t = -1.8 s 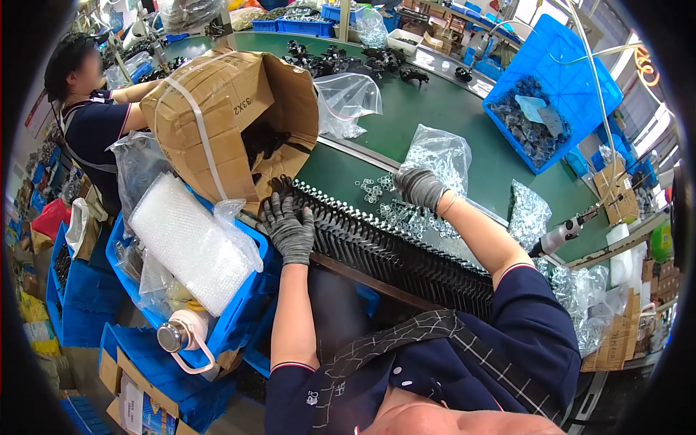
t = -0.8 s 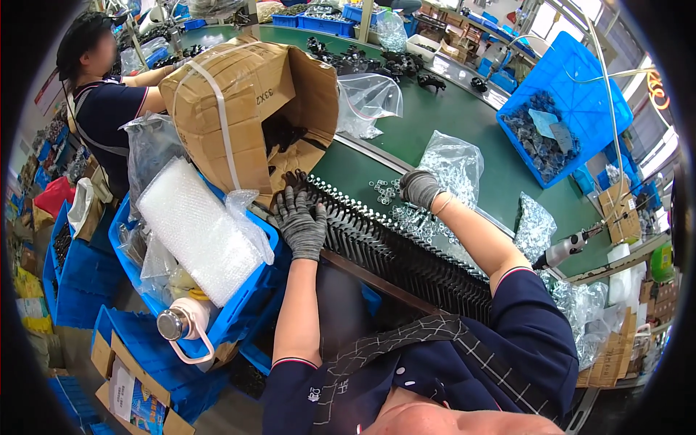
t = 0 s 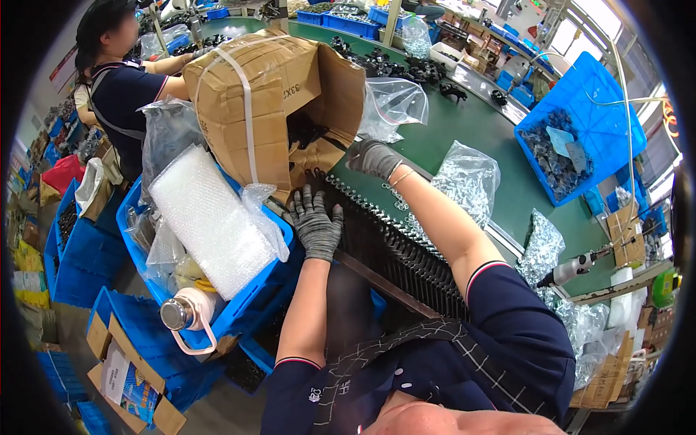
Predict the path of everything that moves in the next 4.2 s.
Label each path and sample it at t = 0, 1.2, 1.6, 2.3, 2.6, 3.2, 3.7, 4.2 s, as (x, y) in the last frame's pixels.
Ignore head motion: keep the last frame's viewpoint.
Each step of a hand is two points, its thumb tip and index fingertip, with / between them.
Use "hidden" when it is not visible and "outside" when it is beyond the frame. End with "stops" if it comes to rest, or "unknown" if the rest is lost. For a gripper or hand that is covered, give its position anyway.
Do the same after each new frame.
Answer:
small silver washers: (349, 159) (371, 181) (313, 176) hidden hidden hidden hidden hidden
left hand: (335, 208)/(317, 193) (331, 210)/(312, 193) (333, 209)/(315, 190) (335, 207)/(318, 190) (333, 205)/(316, 190) (335, 206)/(314, 185) (331, 199)/(307, 179) (330, 202)/(309, 184)
right hand: (349, 167)/(350, 161) (370, 181)/(373, 177) (317, 175)/(325, 173) (320, 172)/(323, 172) (317, 172)/(322, 166) (318, 173)/(319, 171) (316, 169)/(318, 165) (316, 176)/(321, 167)

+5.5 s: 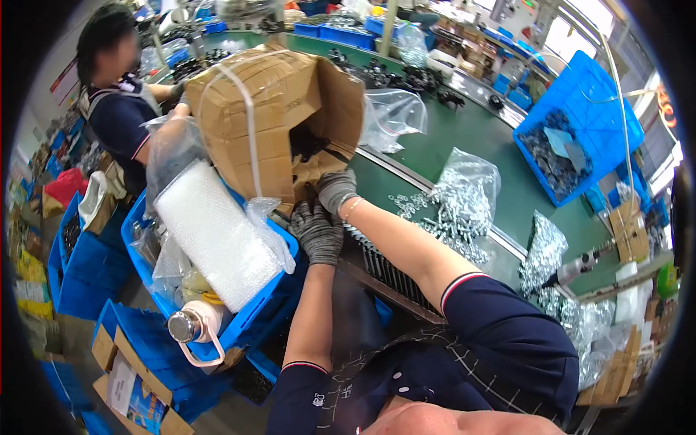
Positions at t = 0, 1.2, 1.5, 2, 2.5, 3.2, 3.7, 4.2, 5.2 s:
small silver washers: hidden (409, 200) (404, 202) (363, 171) (307, 187) hidden hidden hidden hidden
right hand: (318, 190)/(322, 185) (417, 207)/(415, 205) (413, 207)/(413, 205) (364, 172)/(364, 170) (307, 189)/(311, 183) (309, 184)/(310, 176) (305, 190)/(310, 182) (301, 185)/(309, 178) (417, 210)/(417, 204)

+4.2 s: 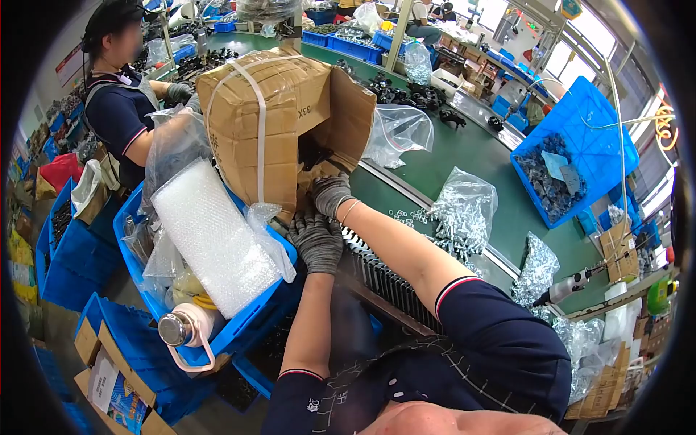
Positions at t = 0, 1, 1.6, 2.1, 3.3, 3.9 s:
small silver washers: hidden (418, 219) (412, 216) (336, 184) hidden hidden
right hand: (309, 190)/(317, 184) (422, 227)/(422, 220) (417, 220)/(416, 216) (340, 192)/(344, 187) (307, 198)/(306, 191) (304, 191)/(305, 185)

